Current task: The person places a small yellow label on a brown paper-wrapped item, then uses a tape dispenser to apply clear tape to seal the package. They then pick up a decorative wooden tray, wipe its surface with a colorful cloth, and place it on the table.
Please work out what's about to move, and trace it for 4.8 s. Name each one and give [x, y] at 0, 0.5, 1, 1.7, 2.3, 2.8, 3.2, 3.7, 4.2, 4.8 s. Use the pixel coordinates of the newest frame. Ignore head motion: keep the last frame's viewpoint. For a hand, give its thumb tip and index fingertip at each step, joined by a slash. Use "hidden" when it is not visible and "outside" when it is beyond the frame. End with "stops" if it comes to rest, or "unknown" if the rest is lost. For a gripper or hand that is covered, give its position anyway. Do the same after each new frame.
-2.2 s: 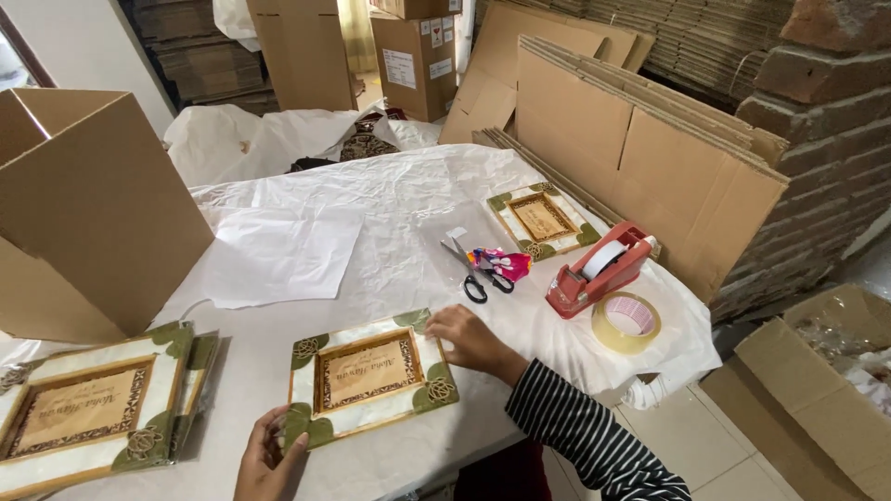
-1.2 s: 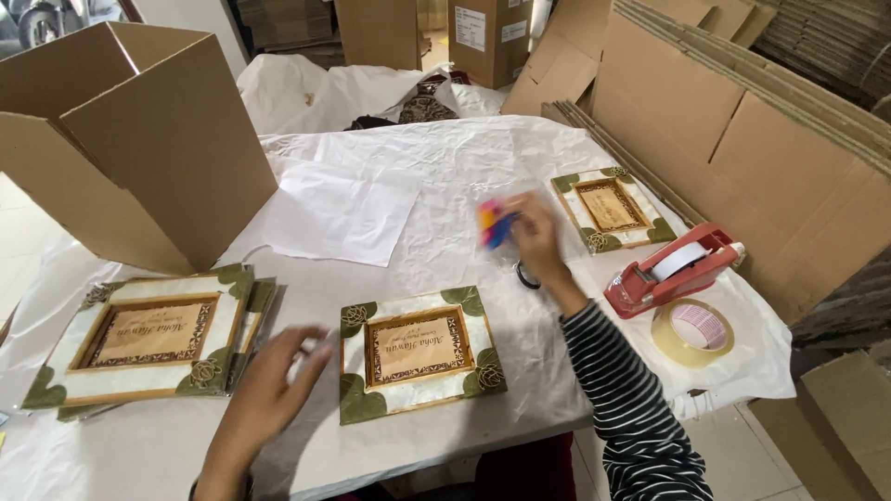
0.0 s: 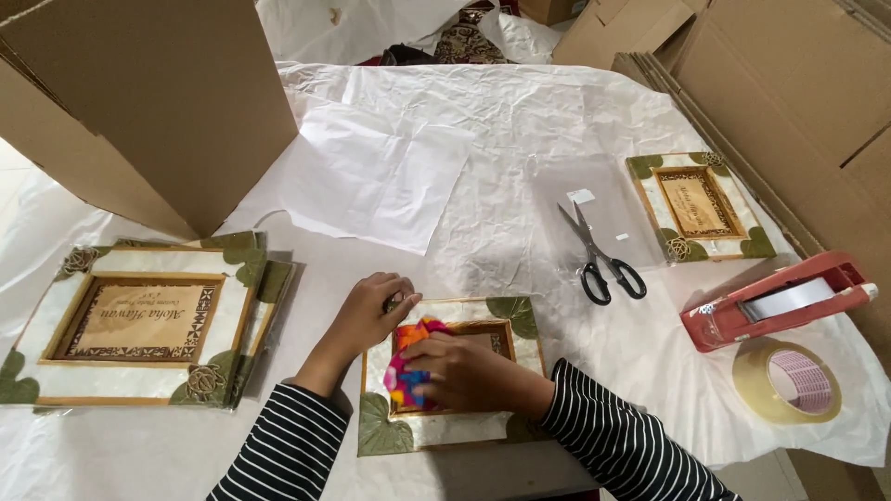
white photo frame with green leaf corners: [450, 370] [451, 372] [453, 373] [454, 373] [452, 373] [451, 373] [451, 373] [458, 377] [462, 383] [442, 263]
colorful cloth: [414, 365] [416, 359] [425, 382] [466, 397] [474, 391] [412, 364] [431, 343] [495, 345] [521, 270] [544, 249]
left hand: [419, 296]/[412, 305] [417, 301]/[411, 306] [416, 303]/[412, 305] [419, 303]/[413, 304] [416, 303]/[412, 305] [417, 304]/[413, 303] [416, 306]/[413, 306] [424, 323]/[413, 309] [435, 348]/[413, 317] [392, 277]/[353, 300]
right hand: [418, 407]/[423, 393] [418, 377]/[426, 371] [436, 400]/[435, 409] [467, 396]/[471, 395] [483, 391]/[487, 391] [417, 382]/[404, 383] [436, 355]/[438, 356] [506, 352]/[501, 343] [531, 273]/[516, 262] [545, 251]/[524, 241]

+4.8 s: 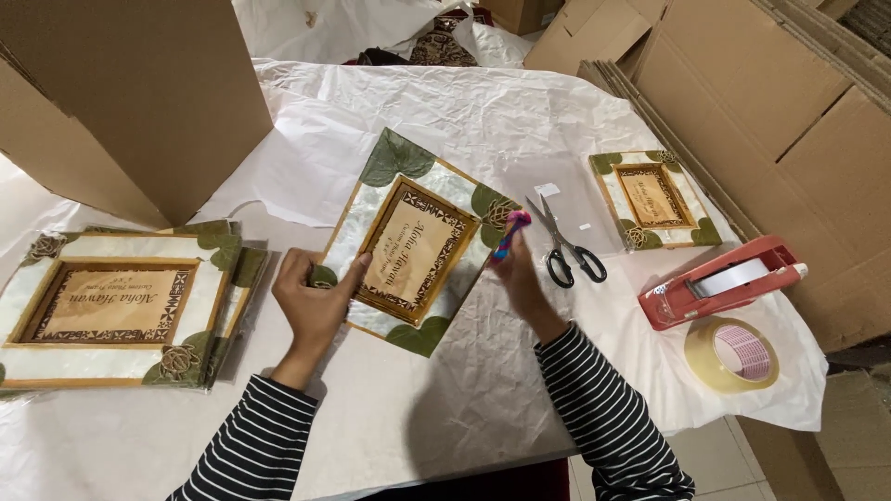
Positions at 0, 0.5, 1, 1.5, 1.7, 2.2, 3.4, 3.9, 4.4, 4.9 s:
white photo frame with green leaf corners: [415, 246] [458, 257] [431, 329] [428, 340] stops
colorful cloth: [511, 234] [548, 224] [479, 241] [455, 254] [477, 240] [447, 292] [451, 291] [460, 292] stops
left hand: [367, 256]/[329, 278] [388, 273]/[385, 294] [332, 263]/[369, 264] [361, 278]/[378, 272] [373, 287]/[380, 278] [374, 287]/[381, 282] stops
right hand: [513, 236]/[494, 228] [520, 226]/[526, 228] [469, 254]/[472, 272] [484, 255]/[462, 247] [493, 252]/[474, 240] [455, 304]/[456, 301] [458, 296]/[449, 285] [461, 292]/[458, 284] [453, 291]/[458, 284] [453, 293]/[458, 284]

